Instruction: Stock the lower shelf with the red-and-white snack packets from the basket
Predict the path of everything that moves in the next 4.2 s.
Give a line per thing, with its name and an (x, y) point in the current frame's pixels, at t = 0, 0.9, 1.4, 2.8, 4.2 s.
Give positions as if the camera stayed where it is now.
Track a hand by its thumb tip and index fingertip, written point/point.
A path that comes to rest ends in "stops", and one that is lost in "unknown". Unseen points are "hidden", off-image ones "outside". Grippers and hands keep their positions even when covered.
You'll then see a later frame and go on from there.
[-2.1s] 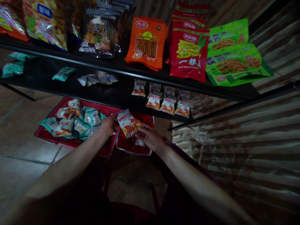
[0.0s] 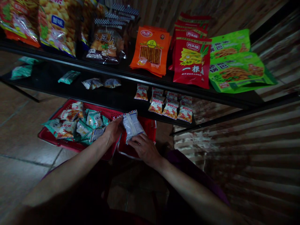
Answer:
red-and-white snack packet: (133, 126) (132, 123) (132, 126) (142, 132) (148, 128)
left hand: (122, 118)/(124, 118) (120, 114)/(119, 115) (121, 115)/(122, 115) (136, 122)/(138, 127) (137, 139)/(138, 140)
right hand: (132, 146)/(127, 143) (136, 137)/(136, 134) (134, 139)/(134, 138) (151, 120)/(150, 119) (157, 119)/(158, 117)

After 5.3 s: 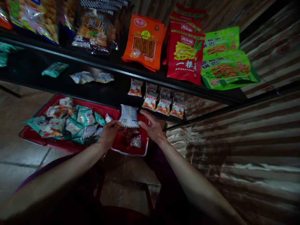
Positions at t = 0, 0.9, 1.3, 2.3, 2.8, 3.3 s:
red-and-white snack packet: (129, 117) (133, 119) (127, 122) (123, 124) (132, 106) (137, 93)
left hand: (123, 123)/(121, 124) (115, 117)/(116, 116) (114, 117)/(113, 116) (115, 111)/(115, 114) (131, 111)/(128, 103) (132, 98)/(132, 91)
right hand: (139, 122)/(140, 112) (141, 123)/(140, 121) (135, 128)/(132, 129) (131, 128)/(131, 127) (137, 111)/(139, 110) (137, 101)/(141, 94)

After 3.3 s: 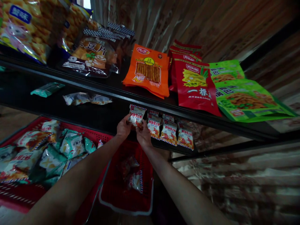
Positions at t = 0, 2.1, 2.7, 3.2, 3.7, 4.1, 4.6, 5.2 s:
left hand: (131, 124)/(131, 115) (130, 121)/(129, 115) (130, 120)/(127, 116) (133, 116)/(130, 111) (134, 117)/(128, 110) (134, 117)/(128, 111) (135, 117)/(128, 111) (132, 117)/(127, 111)

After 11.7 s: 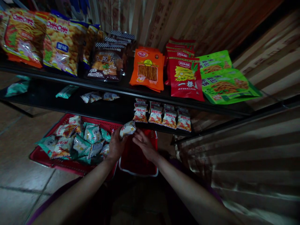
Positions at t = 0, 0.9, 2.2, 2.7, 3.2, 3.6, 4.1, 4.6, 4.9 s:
red-and-white snack packet: (128, 129) (142, 140) (132, 136) (134, 133) (138, 128) stops
left hand: (126, 135)/(122, 126) (132, 134)/(132, 135) (122, 125)/(122, 125) (124, 123)/(128, 125) (136, 141)/(136, 137) (133, 141)/(133, 138) (133, 140)/(134, 135) (133, 140)/(132, 134) (132, 134)/(133, 130)
right hand: (134, 138)/(133, 127) (149, 133)/(146, 130) (137, 144)/(135, 135) (140, 138)/(138, 134) (142, 134)/(141, 131) (141, 140)/(140, 131) (141, 140)/(141, 128) (141, 140)/(142, 129) (142, 138)/(141, 130)

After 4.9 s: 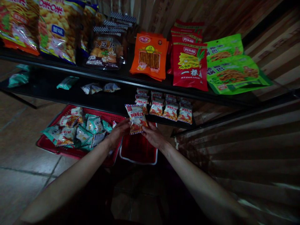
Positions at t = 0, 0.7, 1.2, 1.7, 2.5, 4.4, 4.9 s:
red-and-white snack packet: (137, 118) (129, 123) (128, 123) (131, 122) (128, 126) (130, 124) (132, 122)
left hand: (133, 124)/(134, 120) (126, 116)/(124, 119) (125, 115)/(122, 118) unknown
right hand: (142, 128)/(142, 121) (139, 129)/(141, 127) (139, 129)/(140, 126) (139, 133)/(138, 132) (137, 139)/(135, 140) (139, 130)/(140, 128) (143, 129)/(147, 126)

